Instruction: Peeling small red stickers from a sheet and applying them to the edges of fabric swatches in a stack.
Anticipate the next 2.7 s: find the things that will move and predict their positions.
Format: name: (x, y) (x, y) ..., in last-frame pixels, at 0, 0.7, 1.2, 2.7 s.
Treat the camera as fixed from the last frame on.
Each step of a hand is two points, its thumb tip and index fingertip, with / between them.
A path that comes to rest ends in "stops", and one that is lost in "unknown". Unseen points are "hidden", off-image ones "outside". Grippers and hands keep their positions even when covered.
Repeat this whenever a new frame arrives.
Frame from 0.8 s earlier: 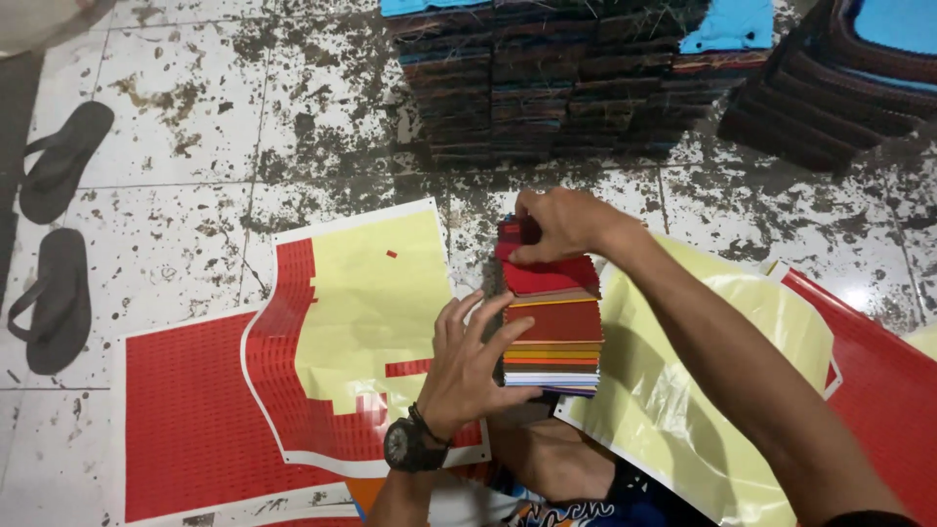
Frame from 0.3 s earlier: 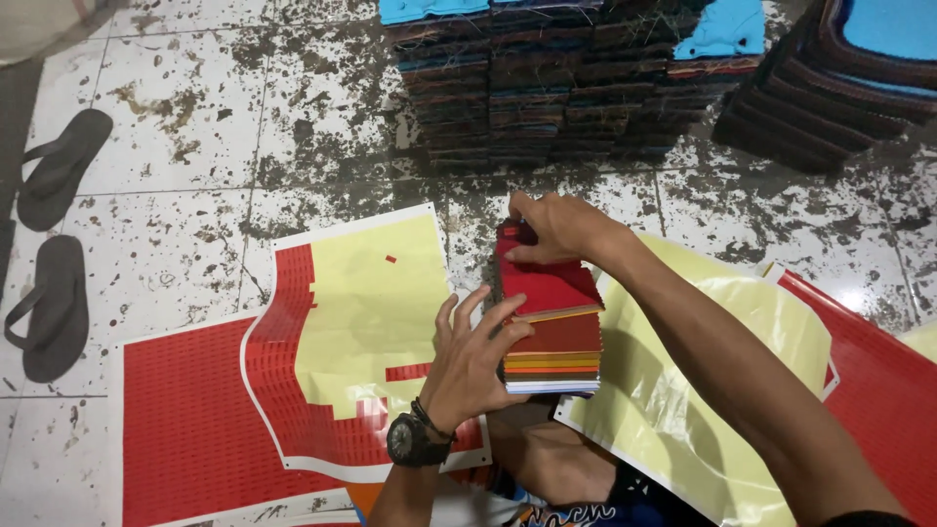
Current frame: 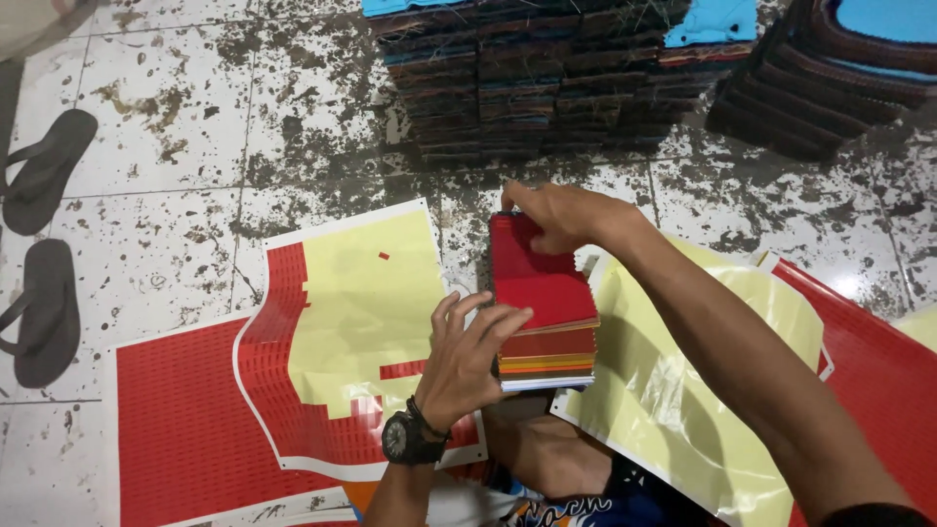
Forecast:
left hand: (514, 370)/(529, 317) (541, 370)/(497, 306) (514, 397)/(491, 298) (515, 298)/(480, 232)
right hand: (527, 246)/(515, 209) (552, 328)/(537, 308) (521, 365)/(530, 323) (579, 263)/(586, 224)

